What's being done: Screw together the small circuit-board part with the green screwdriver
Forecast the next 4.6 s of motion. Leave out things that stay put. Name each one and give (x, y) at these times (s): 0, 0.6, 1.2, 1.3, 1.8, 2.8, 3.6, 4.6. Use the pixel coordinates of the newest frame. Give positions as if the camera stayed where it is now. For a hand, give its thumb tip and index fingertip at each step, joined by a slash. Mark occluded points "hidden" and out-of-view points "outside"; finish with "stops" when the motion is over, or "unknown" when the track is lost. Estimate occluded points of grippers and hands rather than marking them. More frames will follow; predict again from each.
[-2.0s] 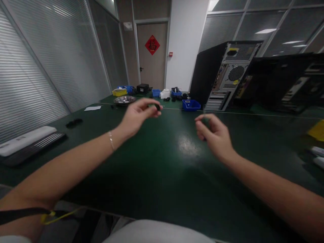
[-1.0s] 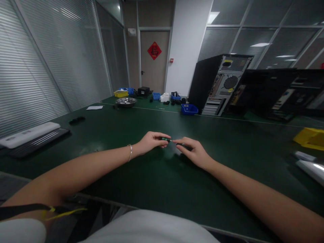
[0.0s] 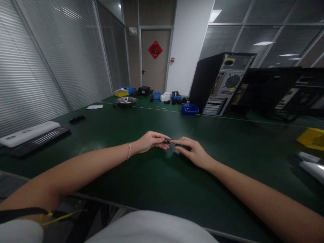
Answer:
small black plastic housing: (167, 142) (168, 137) (166, 134) (167, 134) (167, 137) (168, 139) (168, 139) (166, 135)
left hand: (166, 140)/(171, 139) (167, 137)/(166, 134) (168, 137)/(171, 136) (167, 138)/(171, 135) (169, 139)/(172, 136) (167, 139)/(171, 137) (167, 139)/(171, 137) (165, 135)/(166, 133)

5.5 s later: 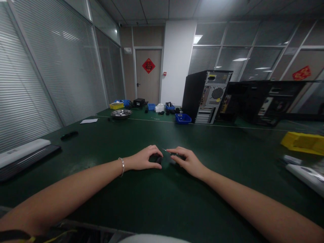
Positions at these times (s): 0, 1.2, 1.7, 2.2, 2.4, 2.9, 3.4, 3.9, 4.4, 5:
green-handled screwdriver: (176, 154) (175, 157) (175, 156) (175, 155) (175, 155) (176, 155) (176, 155) (169, 162) (173, 155) (172, 156)
small black plastic housing: (158, 159) (161, 154) (160, 151) (158, 159) (158, 159) (156, 158) (158, 159) (157, 151) (162, 155) (162, 154)
left hand: (161, 168)/(164, 157) (159, 154)/(163, 151) (158, 149)/(162, 148) (163, 158)/(162, 158) (163, 159)/(162, 160) (156, 165)/(162, 155) (158, 167)/(162, 156) (157, 158)/(160, 147) (162, 163)/(164, 151) (164, 162)/(164, 151)
right hand: (173, 157)/(167, 151) (172, 161)/(164, 153) (172, 160)/(165, 152) (172, 158)/(166, 152) (172, 158)/(167, 152) (173, 158)/(167, 152) (172, 158)/(167, 151) (164, 168)/(163, 162) (168, 159)/(165, 154) (168, 159)/(165, 153)

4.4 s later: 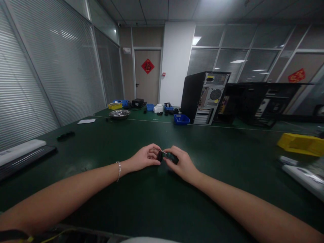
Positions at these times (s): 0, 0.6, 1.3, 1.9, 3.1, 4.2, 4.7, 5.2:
small black plastic housing: (160, 156) (160, 155) (160, 154) (153, 141) (159, 153) stops
left hand: (160, 164)/(162, 152) (162, 163)/(162, 152) (162, 163)/(161, 152) (152, 142)/(154, 138) (158, 153)/(164, 150) (158, 155)/(161, 149) stops
right hand: (166, 160)/(163, 155) (166, 160)/(163, 154) (165, 160)/(161, 154) (168, 158)/(165, 147) (167, 160)/(161, 151) stops

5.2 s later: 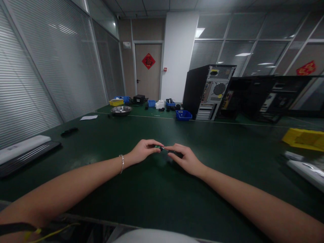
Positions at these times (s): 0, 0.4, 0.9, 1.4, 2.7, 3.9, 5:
small black plastic housing: (159, 148) (160, 148) (158, 143) (151, 139) (161, 145) (161, 150) (157, 154)
tiny green circuit board: (158, 147) hidden hidden hidden (161, 145) hidden (169, 166)
left hand: (160, 151)/(164, 147) (160, 151)/(164, 146) (159, 146)/(157, 141) (156, 142)/(153, 139) (159, 146)/(163, 143) (160, 151)/(164, 147) (160, 153)/(163, 150)

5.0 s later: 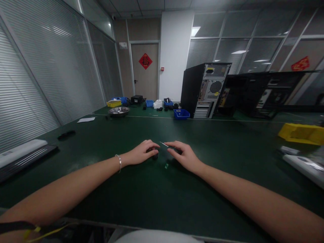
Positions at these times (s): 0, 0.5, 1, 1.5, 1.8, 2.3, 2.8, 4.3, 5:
green-handled screwdriver: (173, 148) (172, 159) (172, 160) (173, 157) (172, 156) (173, 155) (174, 151) (171, 154) (171, 155)
small black plastic housing: (155, 154) (156, 153) (158, 152) (158, 153) (158, 153) (159, 153) (161, 152) (161, 154) (159, 147)
tiny green circuit board: (167, 165) (167, 165) (167, 162) (168, 160) (168, 159) (167, 154) (166, 148) hidden hidden
left hand: (158, 152)/(161, 149) (158, 160)/(161, 150) (159, 160)/(162, 149) (160, 161)/(163, 149) (160, 161)/(163, 150) (160, 161)/(163, 150) (163, 161)/(165, 149) (165, 164)/(165, 152) (162, 152)/(164, 146)
right hand: (169, 150)/(164, 145) (168, 172)/(169, 161) (169, 168)/(168, 161) (169, 167)/(168, 161) (169, 166)/(166, 156) (171, 162)/(168, 157) (167, 156)/(166, 150) (164, 159)/(162, 153) (165, 159)/(161, 147)

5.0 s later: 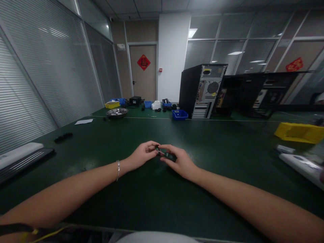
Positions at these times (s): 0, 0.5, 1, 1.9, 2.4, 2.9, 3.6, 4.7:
small black plastic housing: (157, 148) (108, 124) (101, 124) (143, 135) (153, 147) (154, 149) stops
left hand: (159, 153)/(162, 147) (108, 122)/(111, 122) (102, 122)/(103, 123) (142, 134)/(147, 137) (154, 151)/(158, 147) (155, 152)/(159, 148) stops
right hand: (163, 160)/(159, 149) (165, 159)/(160, 152) (166, 160)/(161, 155) (166, 156)/(161, 149) (166, 156)/(159, 148) (166, 156)/(159, 148) stops

